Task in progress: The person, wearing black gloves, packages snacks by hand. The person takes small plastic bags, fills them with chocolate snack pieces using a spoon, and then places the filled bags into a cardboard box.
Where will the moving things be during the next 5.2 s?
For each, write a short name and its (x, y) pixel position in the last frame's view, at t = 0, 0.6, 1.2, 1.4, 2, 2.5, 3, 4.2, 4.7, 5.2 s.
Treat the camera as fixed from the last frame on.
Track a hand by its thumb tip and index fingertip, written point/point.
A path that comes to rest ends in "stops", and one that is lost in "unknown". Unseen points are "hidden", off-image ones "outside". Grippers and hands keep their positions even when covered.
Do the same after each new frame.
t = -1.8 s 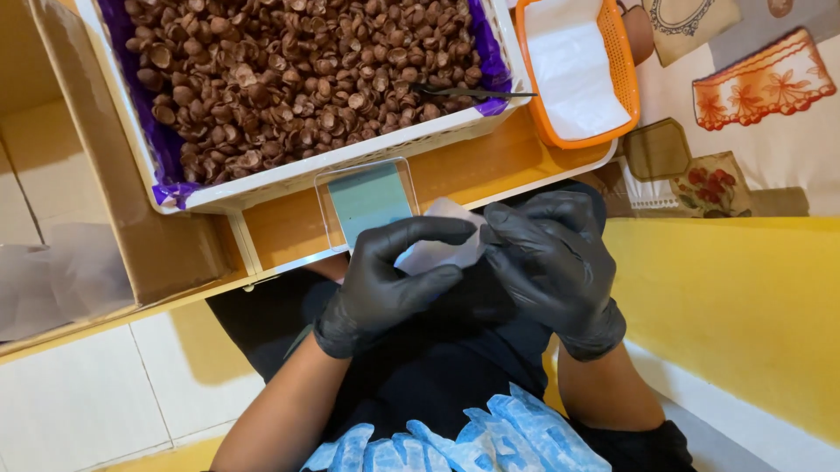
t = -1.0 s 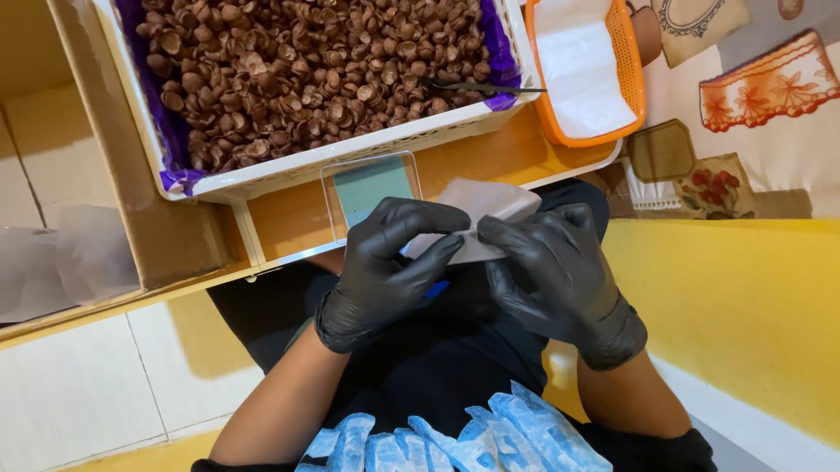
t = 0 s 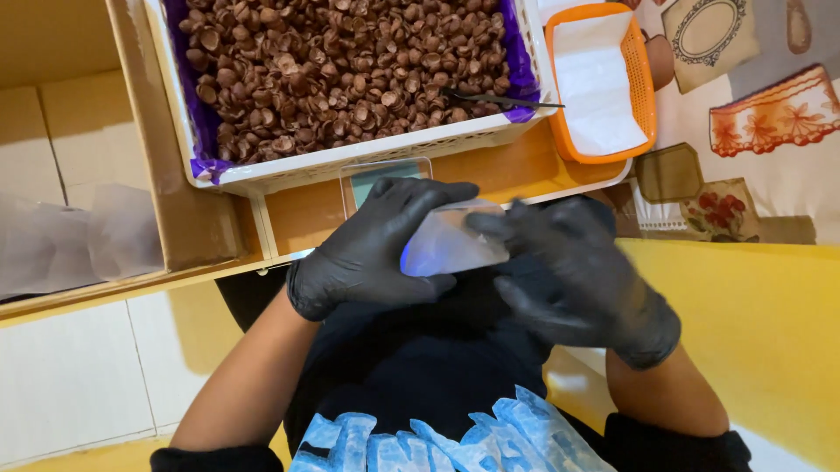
translucent plastic bag: (453, 240) (369, 215) (287, 113) (315, 73) (312, 59) (315, 57) (305, 63) (314, 22) outside (311, 15)
black spoon: (501, 100) (478, 89) (471, 86) (444, 90) (428, 85) (408, 84) (407, 69) hidden hidden outside
left hand: (439, 282)/(472, 197) (396, 246)/(352, 162) (316, 151)/(257, 44) (335, 117)/(293, 7) (332, 102)/outside (332, 101)/(309, 2) (327, 103)/(302, 8) (360, 59)/outside (363, 82)/outside (334, 67)/outside
right hand: (503, 277)/(481, 219) (507, 94)/(493, 100) (513, 81)/(496, 79) (453, 101)/(436, 94) (441, 92)/(419, 86) (425, 88)/(400, 82) (413, 76)/(395, 61) (347, 58)/(332, 15) outside outside

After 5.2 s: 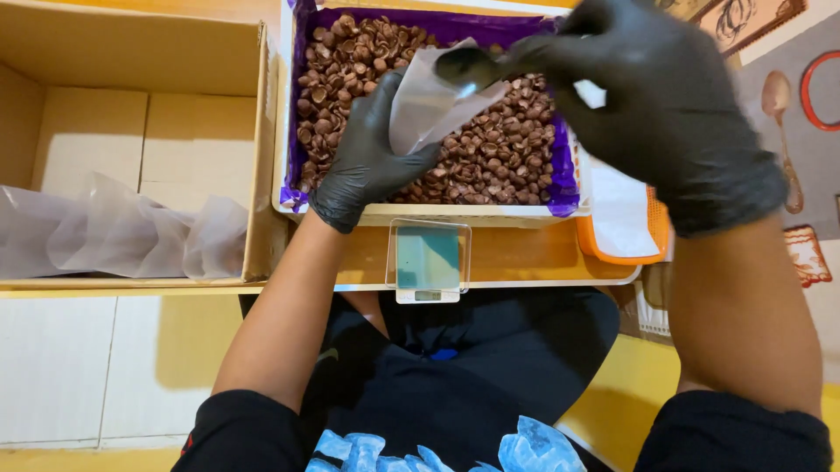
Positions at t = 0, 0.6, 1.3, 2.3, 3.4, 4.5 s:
translucent plastic bag: (436, 102) (413, 90) (397, 85) (413, 87) (401, 83) (411, 90)
black spoon: (496, 66) (470, 134) (442, 142) (502, 8) (454, 152) hidden
left hand: (441, 142)/(420, 74) (422, 134)/(390, 74) (412, 126)/(376, 70) (416, 133)/(394, 81) (414, 125)/(382, 74) (420, 135)/(393, 83)
right hand: (546, 65)/(511, 59) (485, 139)/(468, 128) (446, 143)/(431, 137) (548, 28)/(531, 5) (474, 155)/(453, 151) unknown

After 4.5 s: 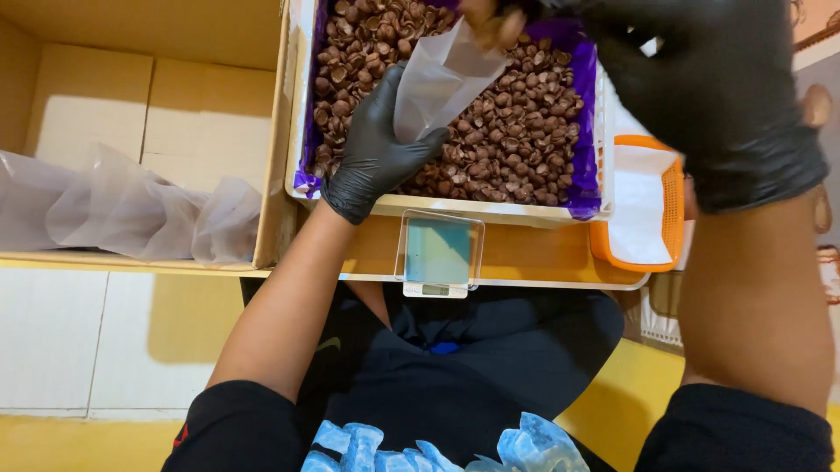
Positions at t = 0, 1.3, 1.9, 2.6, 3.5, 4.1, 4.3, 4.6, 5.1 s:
translucent plastic bag: (442, 81) (433, 75) (435, 75) (434, 74) (437, 79) (457, 68) (509, 32) (513, 63) (504, 98)
black spoon: hidden (478, 147) (474, 141) (458, 144) (532, 25) hidden hidden hidden hidden
left hand: (447, 129)/(424, 72) (444, 121)/(418, 69) (445, 121)/(420, 68) (444, 117)/(417, 65) (446, 122)/(423, 67) (439, 121)/(409, 51) (410, 96)/(406, 49) (416, 87)/(418, 63) (440, 119)/(445, 94)

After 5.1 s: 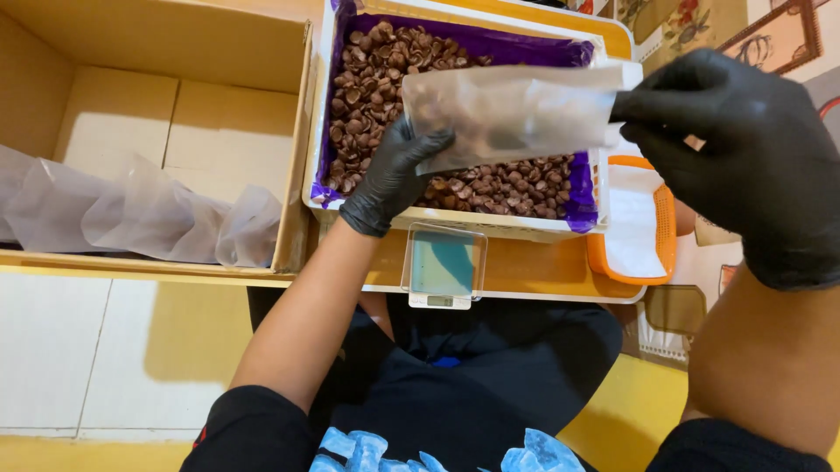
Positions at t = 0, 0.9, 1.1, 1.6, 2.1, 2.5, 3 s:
translucent plastic bag: (509, 115) (412, 57) (399, 56) (396, 51) (393, 67) (398, 68) (412, 70)
black spoon: hidden (585, 46) (539, 72) (528, 72) (509, 82) (497, 77) (524, 44)
left hand: (450, 134)/(455, 113) (379, 99)/(367, 77) (368, 98)/(360, 80) (365, 95)/(359, 84) (371, 95)/(351, 74) (378, 94)/(349, 71) (393, 97)/(362, 78)
right hand: (637, 120)/(616, 106) (633, 53)/(613, 36) (567, 60)/(565, 58) (540, 66)/(543, 64) (519, 75)/(511, 72) (516, 73)/(504, 68) (554, 43)/(542, 36)

